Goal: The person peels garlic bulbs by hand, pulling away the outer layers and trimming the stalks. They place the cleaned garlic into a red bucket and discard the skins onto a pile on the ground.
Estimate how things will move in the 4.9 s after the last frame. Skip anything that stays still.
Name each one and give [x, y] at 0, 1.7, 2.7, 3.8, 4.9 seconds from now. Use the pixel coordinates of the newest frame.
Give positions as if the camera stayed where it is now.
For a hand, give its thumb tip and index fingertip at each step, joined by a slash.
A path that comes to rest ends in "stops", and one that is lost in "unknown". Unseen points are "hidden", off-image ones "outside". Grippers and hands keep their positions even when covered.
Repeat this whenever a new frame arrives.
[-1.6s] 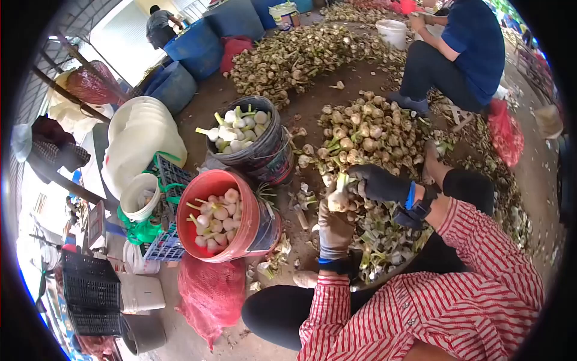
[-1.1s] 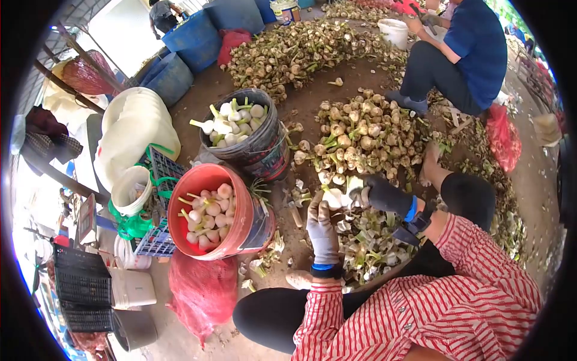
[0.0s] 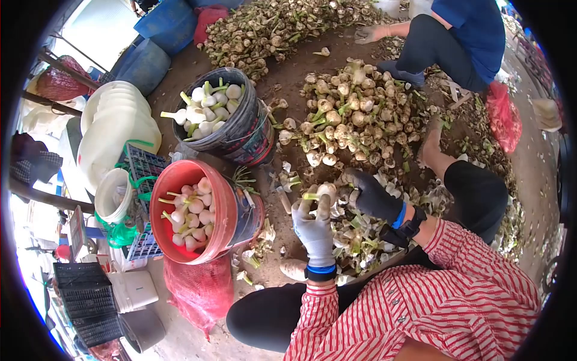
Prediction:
garlic bulb with green stalk: [325, 193] [305, 209] hidden hidden hidden
left hand: [322, 196]/[317, 195] [304, 208]/[306, 200] [322, 196]/[311, 190] [308, 198]/[322, 193] [300, 203]/[308, 196]
right hand: [347, 194]/[339, 181] [342, 253]/[333, 249] [329, 193]/[322, 176] [334, 193]/[331, 179] [353, 211]/[343, 201]

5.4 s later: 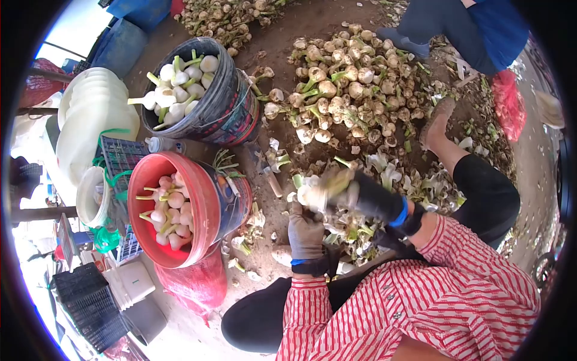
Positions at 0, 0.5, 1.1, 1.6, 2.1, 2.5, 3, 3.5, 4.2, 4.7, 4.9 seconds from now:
small garlic bulb with thin stalk: [355, 166] [355, 166] [354, 165] [315, 180] [325, 189] [318, 195] [318, 193] [344, 37] [358, 89] stops
garlic bulb with green stalk: hidden hidden hidden hidden hidden hidden hidden hidden [335, 177] [335, 190] [332, 191]
left hand: [297, 198]/[305, 190] [300, 196]/[308, 189] [250, 194]/[261, 180] [322, 184]/[309, 173] [333, 195]/[318, 182] [301, 198]/[318, 185] [297, 188]/[323, 193] [304, 191]/[316, 183] [347, 184]/[324, 161] [351, 196]/[329, 175] [345, 199]/[326, 177]
right hand: [334, 199]/[327, 198] [330, 193]/[314, 170] [350, 166]/[350, 160] [325, 177]/[317, 167] [331, 183]/[324, 178] [334, 184]/[324, 176] [330, 186]/[326, 182] [355, 69]/[349, 64] [348, 148]/[341, 149] [340, 178]/[344, 173] [351, 180]/[350, 176]

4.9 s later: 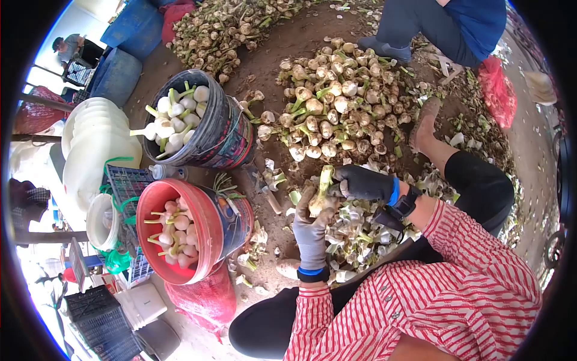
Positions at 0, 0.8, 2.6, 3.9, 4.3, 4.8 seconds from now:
garlic bulb with green stalk: [320, 204] [307, 202] [299, 220] hidden hidden hidden
left hand: [330, 210]/[314, 192] [314, 206]/[300, 190] [310, 219]/[302, 209] [334, 209]/[311, 192] [325, 217]/[313, 194] [301, 207]/[304, 194]
right hand: [337, 191]/[337, 188] [335, 191]/[326, 188] [323, 236]/[314, 234] [327, 191]/[322, 190] [340, 187]/[333, 183] [333, 190]/[327, 180]

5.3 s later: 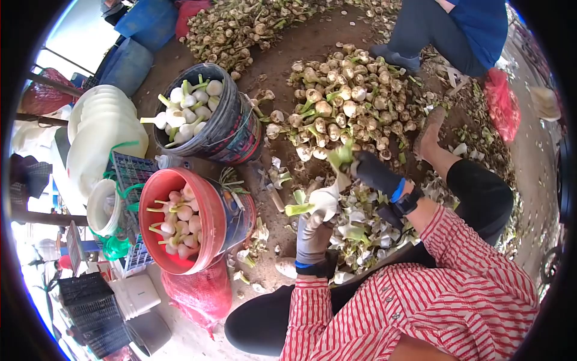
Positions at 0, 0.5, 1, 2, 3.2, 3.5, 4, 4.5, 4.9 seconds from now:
large garlic bulb with thick stalk: [322, 203] [321, 207] [310, 207] [316, 209] [291, 215] [308, 229] [287, 227] [286, 219] [270, 210]
left hand: [316, 219]/[319, 191] [313, 209]/[317, 187] [298, 205]/[308, 191] [296, 203]/[310, 193] [266, 218]/[282, 198] [298, 221]/[302, 204] [293, 234]/[286, 211] [280, 222]/[286, 207] [268, 212]/[271, 204]
right hand: [349, 168]/[342, 165] [343, 192]/[330, 183] [344, 200]/[335, 191] [330, 206]/[323, 192] [340, 233]/[330, 228] [312, 222]/[298, 201] [282, 209]/[278, 198] [290, 191]/[284, 186] [266, 190]/[269, 186]

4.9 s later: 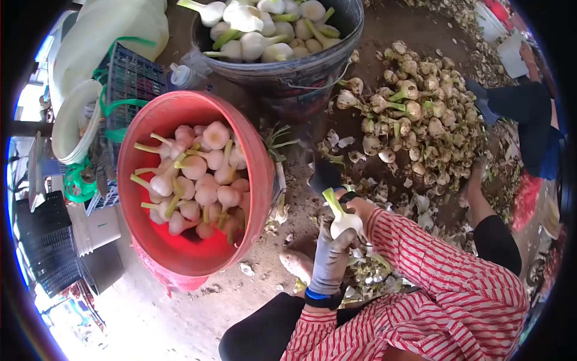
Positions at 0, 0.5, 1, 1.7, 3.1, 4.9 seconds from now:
large garlic bulb with thick stalk: [345, 225] [368, 227] [382, 239] [357, 162] hidden hidden
cleaver with wooden handle: [308, 161] [385, 152] [368, 229] [323, 171] stops
garlic bulb with curved stalk: hidden hidden hidden hidden [436, 278] [405, 255]
left hand: [348, 231]/[343, 213] [381, 231]/[365, 216] [399, 246]/[387, 229] [356, 164]/[339, 144] [426, 279]/[421, 243] [371, 241]/[385, 233]
right hand: [313, 169]/[316, 165] [401, 195]/[401, 179] [412, 233]/[411, 217] [387, 169]/[388, 151] [426, 250]/[425, 236] [441, 254]/[437, 237]

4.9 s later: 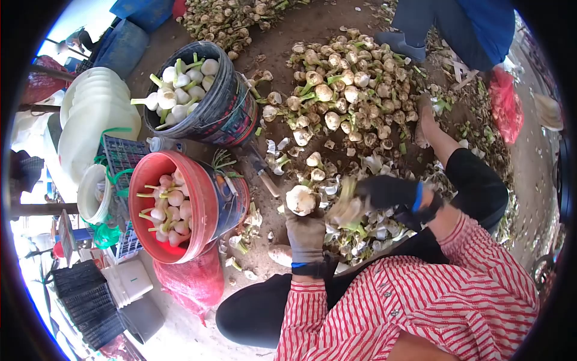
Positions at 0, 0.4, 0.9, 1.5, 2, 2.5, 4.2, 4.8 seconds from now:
garlic bulb with curved stalk: [301, 199] [304, 200] [308, 194] [171, 73] stops
round garlic bulb: hidden hidden hidden hidden [318, 178] [327, 190] [296, 189] [300, 185]
left hand: [288, 202]/[300, 193] [317, 207]/[309, 192] [294, 201]/[306, 194] [274, 178]/[278, 168] [332, 184]/[306, 166] [331, 194]/[321, 174] [288, 191]/[297, 185] [288, 195]/[295, 188]
right hand: [363, 191]/[353, 179] [336, 196]/[330, 196] [326, 169]/[324, 161] [323, 157]/[311, 152] [335, 164]/[327, 155] [341, 177]/[332, 165] [355, 152]/[341, 147] [348, 149]/[332, 157]

